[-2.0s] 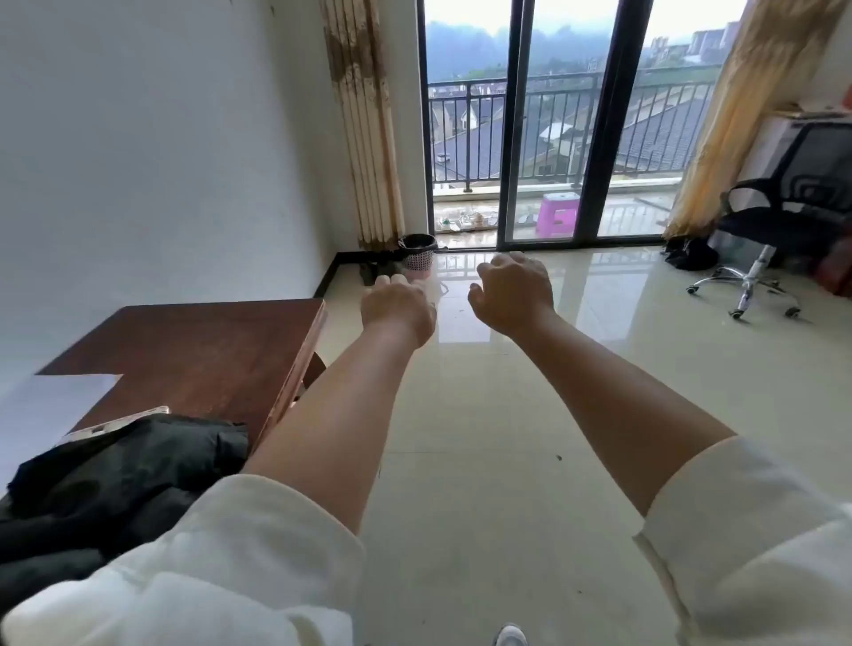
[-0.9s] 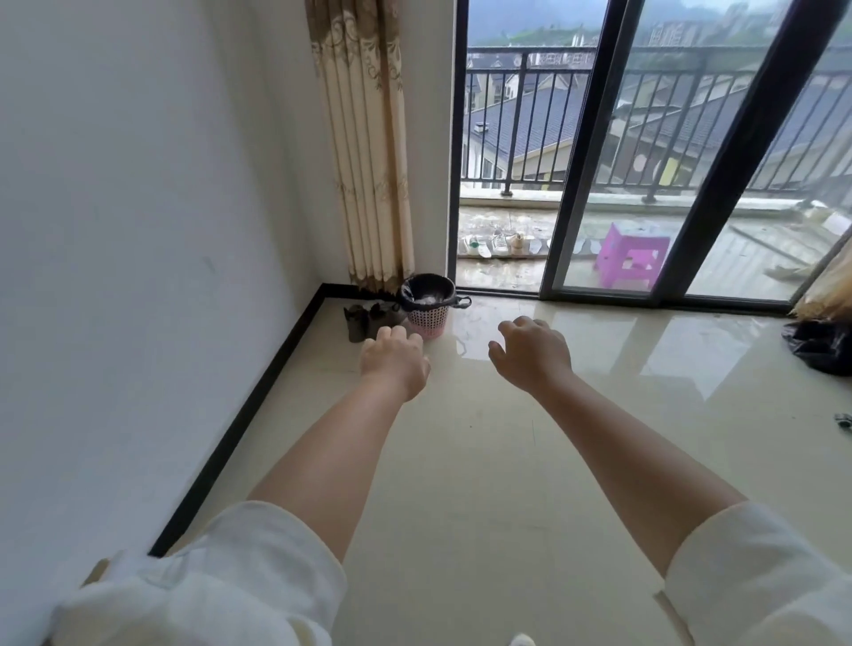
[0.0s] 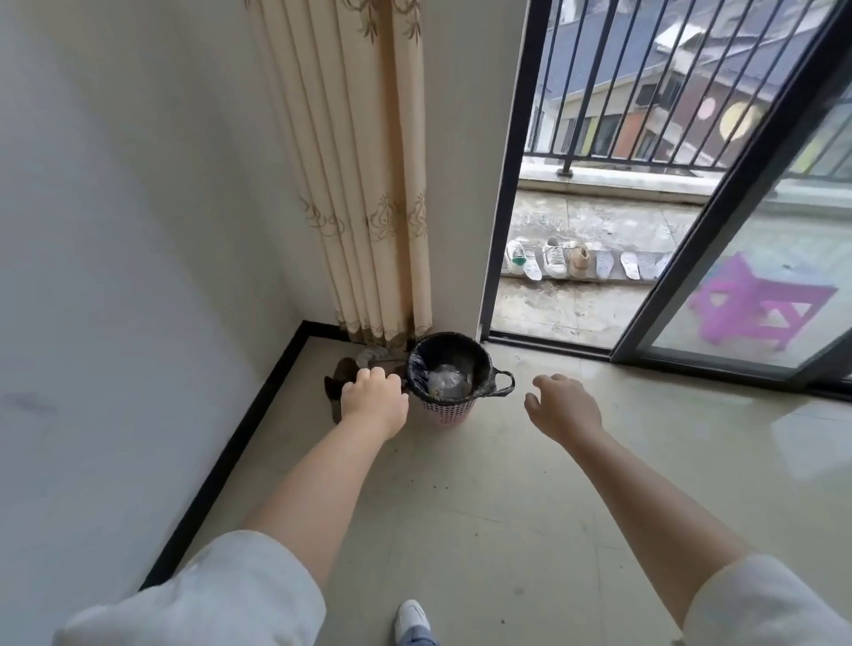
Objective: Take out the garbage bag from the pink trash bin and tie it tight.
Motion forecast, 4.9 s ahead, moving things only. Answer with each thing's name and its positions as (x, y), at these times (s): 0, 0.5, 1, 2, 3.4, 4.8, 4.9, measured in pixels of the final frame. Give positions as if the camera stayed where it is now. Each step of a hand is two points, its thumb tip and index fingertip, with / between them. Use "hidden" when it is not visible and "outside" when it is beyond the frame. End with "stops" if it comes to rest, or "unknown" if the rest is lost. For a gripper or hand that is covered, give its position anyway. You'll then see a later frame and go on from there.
left hand: (404, 387)/(389, 381) (410, 346)/(401, 353) (428, 359)/(428, 355) (427, 368)/(420, 359) (424, 366)/(422, 368) (400, 348)/(403, 343) (412, 342)/(413, 341)
right hand: (534, 390)/(537, 383) (498, 365)/(500, 373) (491, 388)/(487, 392) (465, 369)/(458, 362) (495, 370)/(488, 372) (475, 364)/(475, 364) (475, 353)/(475, 355)

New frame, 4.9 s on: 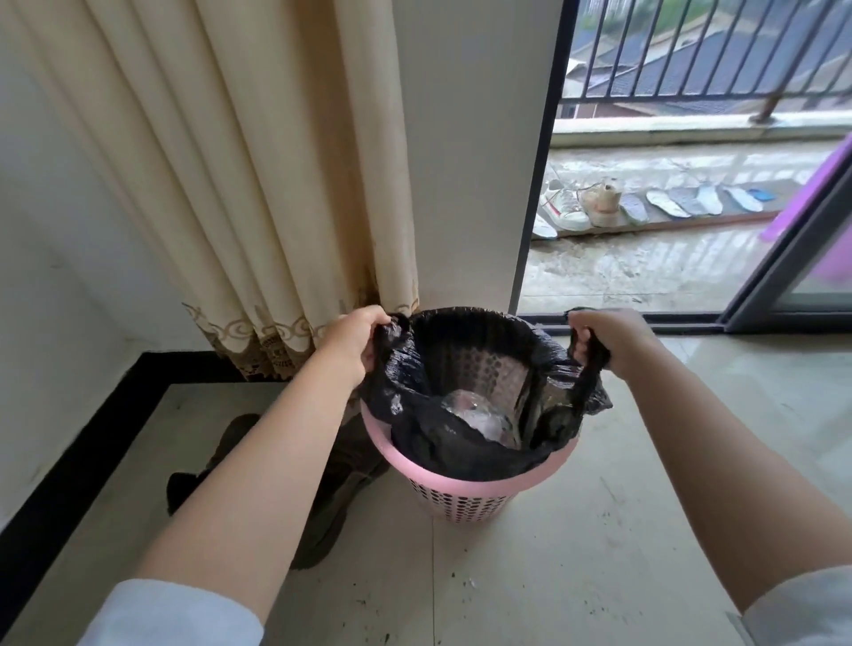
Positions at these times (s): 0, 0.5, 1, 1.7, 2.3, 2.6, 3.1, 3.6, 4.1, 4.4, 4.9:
small black garbage bag: (477, 396) (485, 348) (598, 101) outside outside outside outside outside outside outside outside
left hand: (389, 329)/(393, 326) (414, 112)/(436, 128) outside outside outside (783, 447)/(802, 507) (723, 443)/(768, 463) (786, 570)/(768, 563) (800, 563)/(796, 597) (751, 553)/(781, 572) (792, 584)/(817, 593)
right hand: (566, 327)/(578, 329) (576, 96)/(561, 100) unknown

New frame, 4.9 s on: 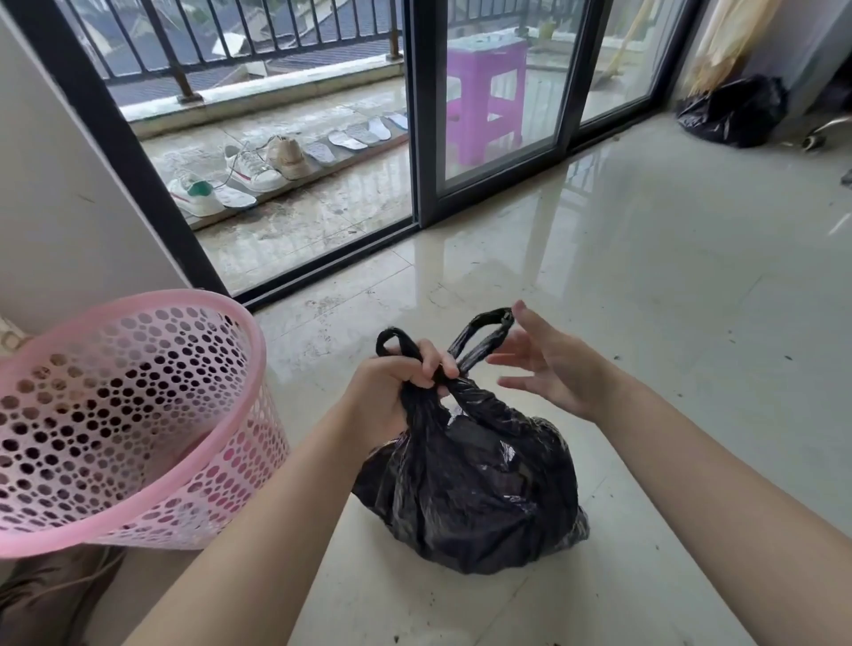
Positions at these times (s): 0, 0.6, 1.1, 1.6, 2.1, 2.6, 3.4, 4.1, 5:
small black garbage bag: (477, 482) (478, 475) (482, 467) (491, 474) (514, 508) (507, 503) (516, 508) (506, 490) (499, 484)
left hand: (428, 384)/(425, 380) (356, 363)/(355, 410) (311, 378)/(325, 405) (427, 382)/(444, 401) (452, 396)/(452, 419) (515, 442)/(457, 418) (500, 420)/(510, 441) (464, 414)/(487, 422) (468, 462)/(452, 441)
right hand: (502, 309)/(480, 347) (614, 344)/(630, 361) (634, 370)/(637, 371) (538, 369)/(528, 373) (544, 392)/(557, 400) (555, 394)/(550, 403) (515, 414)/(509, 367) (551, 344)/(553, 350) (500, 455)/(472, 422)

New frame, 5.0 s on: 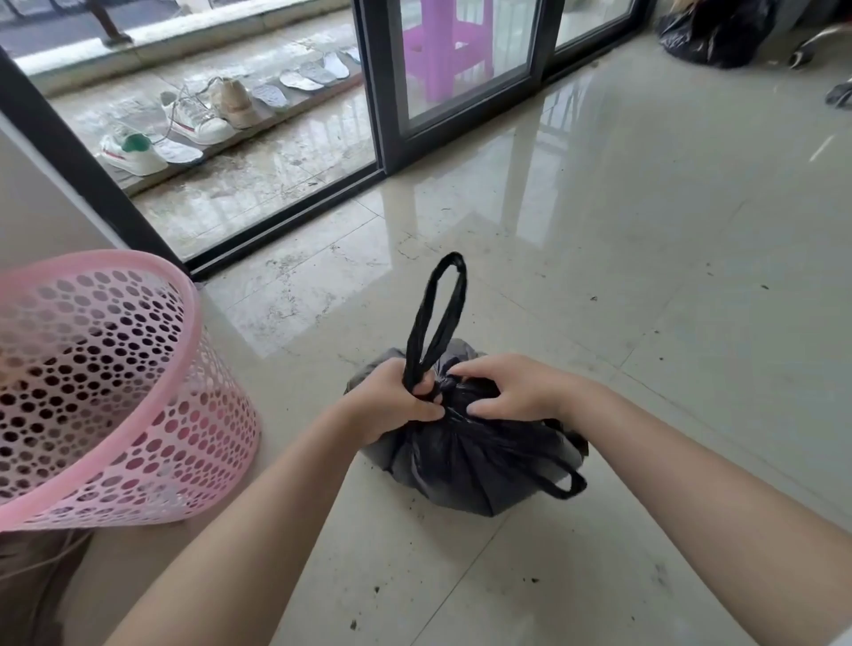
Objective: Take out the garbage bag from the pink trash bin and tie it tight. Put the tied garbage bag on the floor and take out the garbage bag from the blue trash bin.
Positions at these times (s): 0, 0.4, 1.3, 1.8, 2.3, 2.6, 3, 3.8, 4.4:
small black garbage bag: (466, 433) (462, 436) (468, 456) (464, 456) (460, 458) (464, 454) (472, 445) hidden hidden
left hand: (434, 413)/(412, 392) (383, 355)/(384, 331) (431, 410)/(415, 399) (343, 331)/(361, 370) (352, 370)/(351, 404) (368, 352)/(377, 367) (431, 233)/(433, 257) unknown
right hand: (467, 403)/(438, 372) (435, 372)/(429, 372) (458, 376)/(440, 351) (466, 399)/(488, 411) (512, 453)/(516, 457) (494, 414)/(498, 410) (484, 305)/(483, 298) unknown

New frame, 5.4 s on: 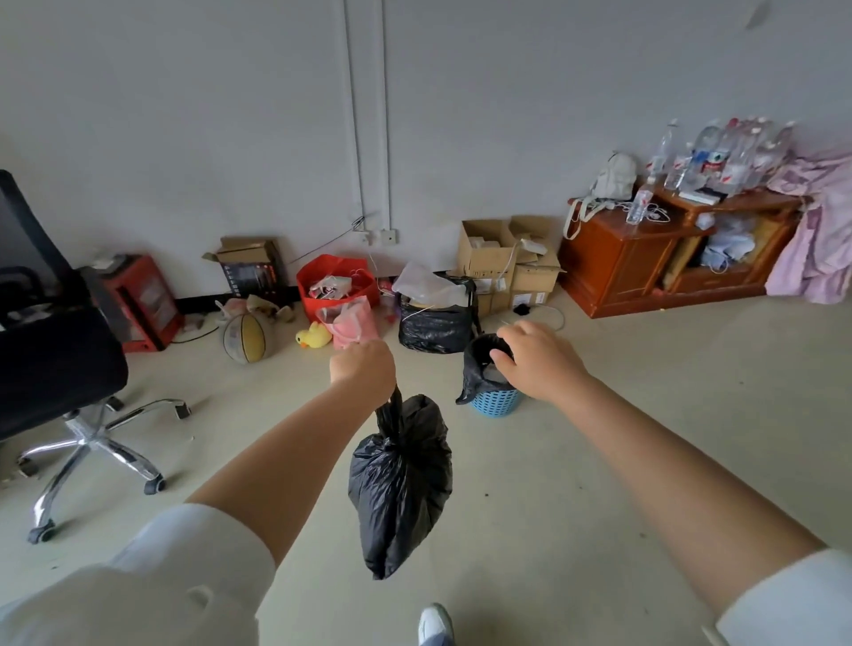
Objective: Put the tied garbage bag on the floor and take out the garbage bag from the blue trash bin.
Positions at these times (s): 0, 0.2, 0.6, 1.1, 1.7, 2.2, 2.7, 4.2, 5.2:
small black garbage bag: (401, 482) (419, 425) (428, 370) (432, 386) (432, 399) stops
left hand: (367, 366)/(368, 352) (399, 319)/(398, 316) (417, 306)/(414, 310) (426, 359)/(420, 359) (474, 359)/(472, 356) (509, 380)/(500, 374) (492, 367)/(488, 369) (474, 382)/(467, 379) (483, 371)/(473, 360)
right hand: (493, 345)/(503, 337) (489, 301)/(495, 299) (481, 295)/(484, 296) (466, 346)/(467, 347) (509, 353)/(510, 354) (546, 398)/(536, 386) (519, 384)/(523, 384) (534, 353)/(535, 357) (523, 354)/(527, 351)

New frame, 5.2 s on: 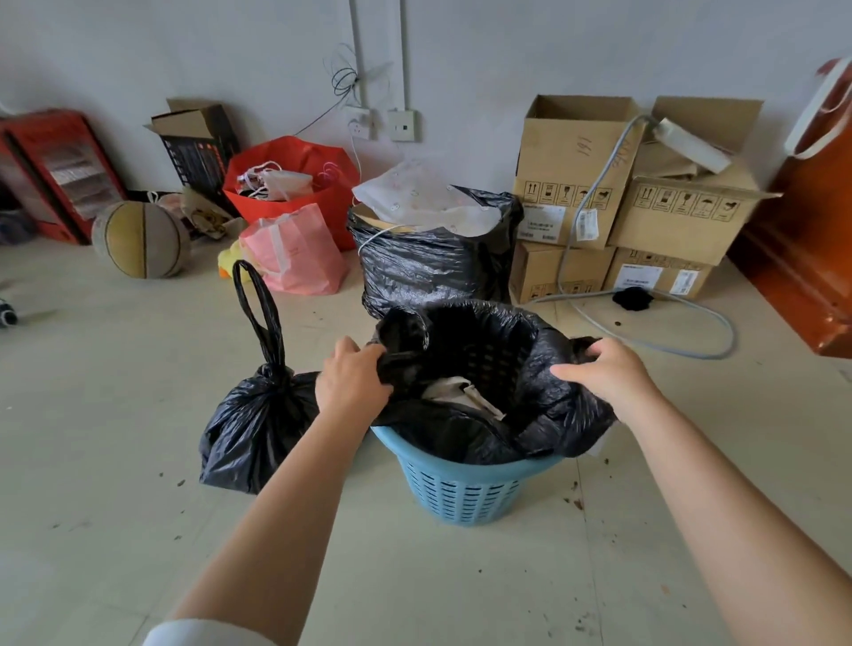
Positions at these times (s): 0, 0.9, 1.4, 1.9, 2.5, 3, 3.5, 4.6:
small black garbage bag: (482, 382) (463, 342) (354, 198) outside outside (21, 571) (43, 591) (25, 584)
left hand: (393, 381)/(380, 342) (369, 159)/(381, 172) outside outside outside outside outside outside
right hand: (550, 365)/(570, 362) (543, 147)/(536, 170) outside outside outside (30, 411)/(0, 440) outside outside

